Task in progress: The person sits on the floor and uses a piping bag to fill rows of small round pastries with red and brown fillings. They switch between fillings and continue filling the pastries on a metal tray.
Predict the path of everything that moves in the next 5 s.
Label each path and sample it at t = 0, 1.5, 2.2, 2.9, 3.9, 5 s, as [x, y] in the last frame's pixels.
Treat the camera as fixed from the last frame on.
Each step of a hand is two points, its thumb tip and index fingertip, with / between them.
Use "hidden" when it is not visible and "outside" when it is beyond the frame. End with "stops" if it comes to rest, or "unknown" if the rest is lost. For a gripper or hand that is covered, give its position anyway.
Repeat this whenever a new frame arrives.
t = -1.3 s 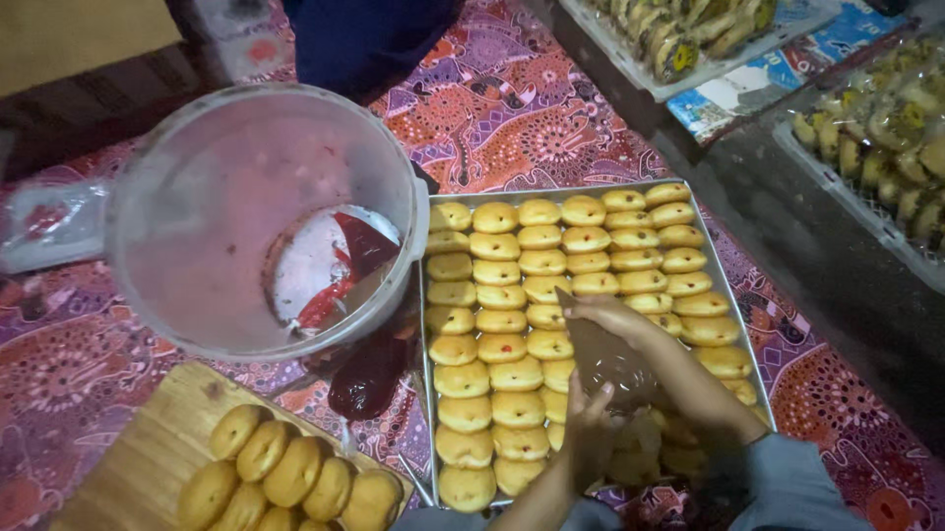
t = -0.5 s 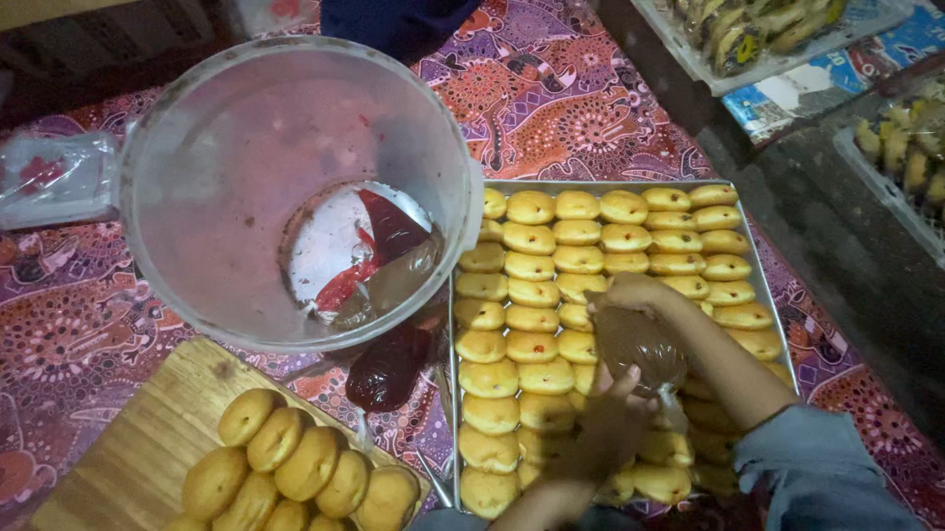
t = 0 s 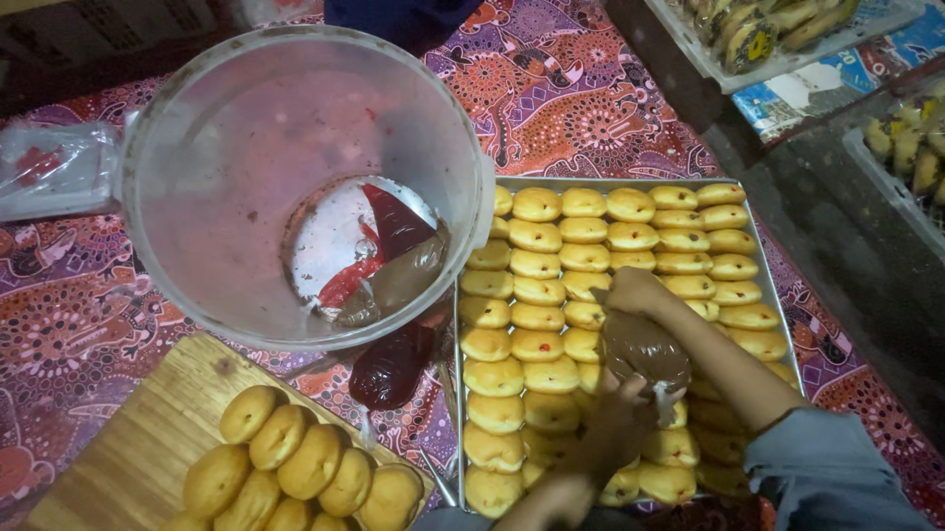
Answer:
brown filling piping bag: [642, 348] [647, 349] [654, 338] [639, 325] [620, 321] [632, 327]
left hand: [666, 399]/[657, 371] [660, 399]/[655, 369] [666, 391]/[629, 328] [647, 369]/[624, 315] [627, 362]/[604, 312] [630, 367]/[613, 325]
right hand: [599, 301]/[621, 305] [606, 292]/[614, 296] [623, 290]/[618, 282] [601, 280]/[609, 288] [604, 259]/[620, 276] [609, 265]/[605, 275]

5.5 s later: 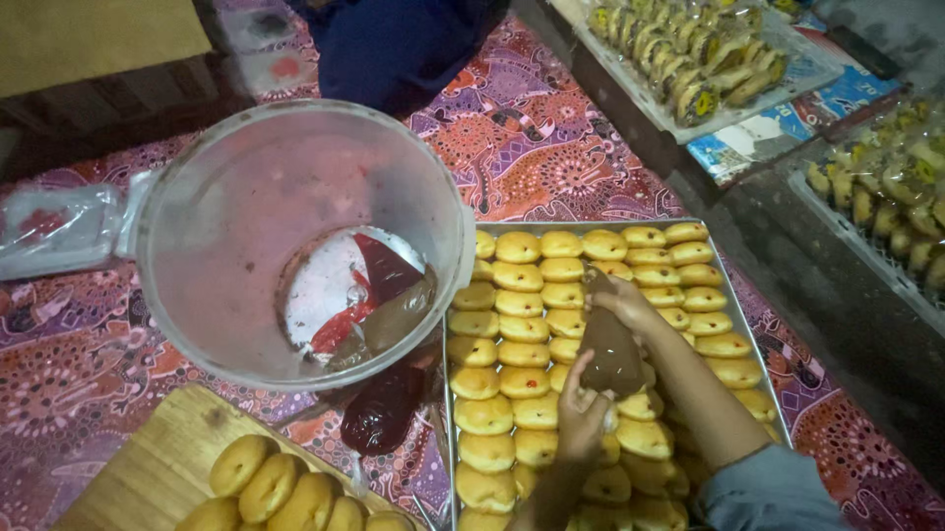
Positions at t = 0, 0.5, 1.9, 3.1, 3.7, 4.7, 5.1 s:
brown filling piping bag: [608, 348] [609, 331] [606, 323] [603, 319] [622, 321] [605, 298] [600, 298]
left hand: [611, 393]/[589, 350] [604, 383]/[582, 336] [599, 388]/[572, 326] [596, 385]/[569, 328] [609, 385]/[605, 340] [606, 381]/[596, 336] [605, 379]/[597, 333]
right hand: [590, 298]/[586, 288] [580, 286]/[580, 289] [577, 279]/[579, 273] [580, 266]/[590, 274] [595, 280]/[591, 278] [596, 248]/[595, 257] [585, 246]/[587, 255]

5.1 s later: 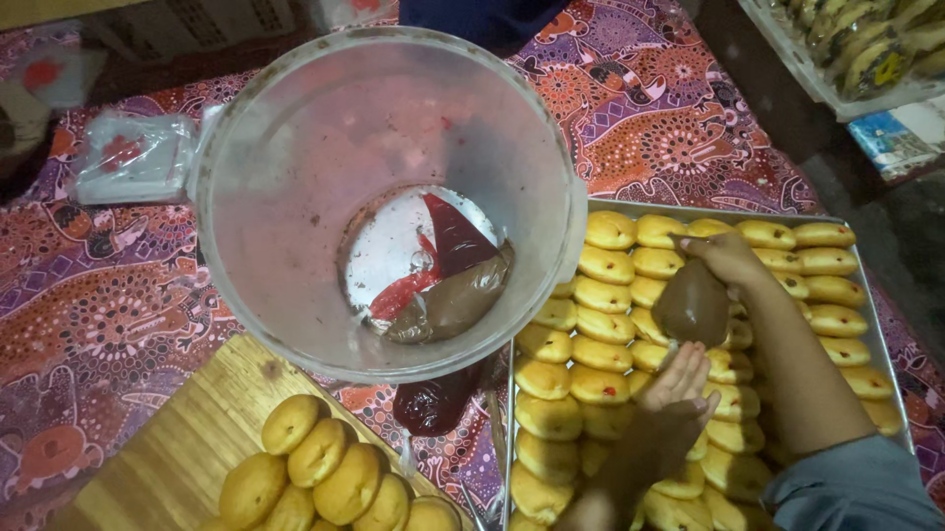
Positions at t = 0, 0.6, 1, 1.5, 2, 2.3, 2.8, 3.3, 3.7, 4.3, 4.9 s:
brown filling piping bag: [691, 302] [680, 304] [681, 303] [680, 305] [679, 305] [682, 314] outside outside outside outside outside
left hand: [699, 405]/[690, 347] [703, 407]/[692, 347] [703, 406]/[694, 348] [707, 408]/[698, 349] [707, 408]/[700, 350] [671, 391]/[677, 346] outside outside outside outside outside
right hand: [682, 242]/[682, 252] [675, 237]/[686, 252] [679, 236]/[689, 252] [682, 241]/[685, 257] [683, 242]/[686, 247] [701, 247]/[693, 249] outside outside outside outside outside

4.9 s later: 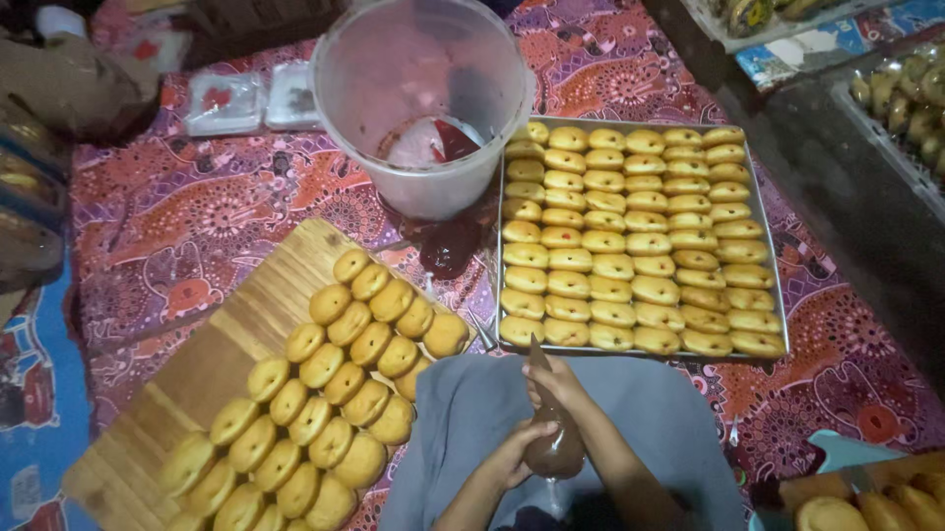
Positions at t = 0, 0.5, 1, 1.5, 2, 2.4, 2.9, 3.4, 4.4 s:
brown filling piping bag: [552, 429] [553, 424] [550, 415] [548, 412] [548, 407] [553, 417] [564, 408] [568, 385] [570, 371]
left hand: [552, 423]/[564, 420] [545, 414]/[561, 416] [529, 397]/[557, 405] [523, 393]/[557, 407] [533, 398]/[551, 401] [550, 417]/[556, 406] [570, 408]/[576, 394] [566, 380]/[573, 370] [566, 372]/[571, 363]
right hand: [523, 368]/[529, 368] [522, 364]/[531, 372] [524, 338]/[524, 352] [533, 338]/[533, 353] [536, 335]/[541, 350] [534, 339]/[532, 354] [539, 343]/[542, 345] [538, 330]/[550, 338] [541, 310]/[557, 326]

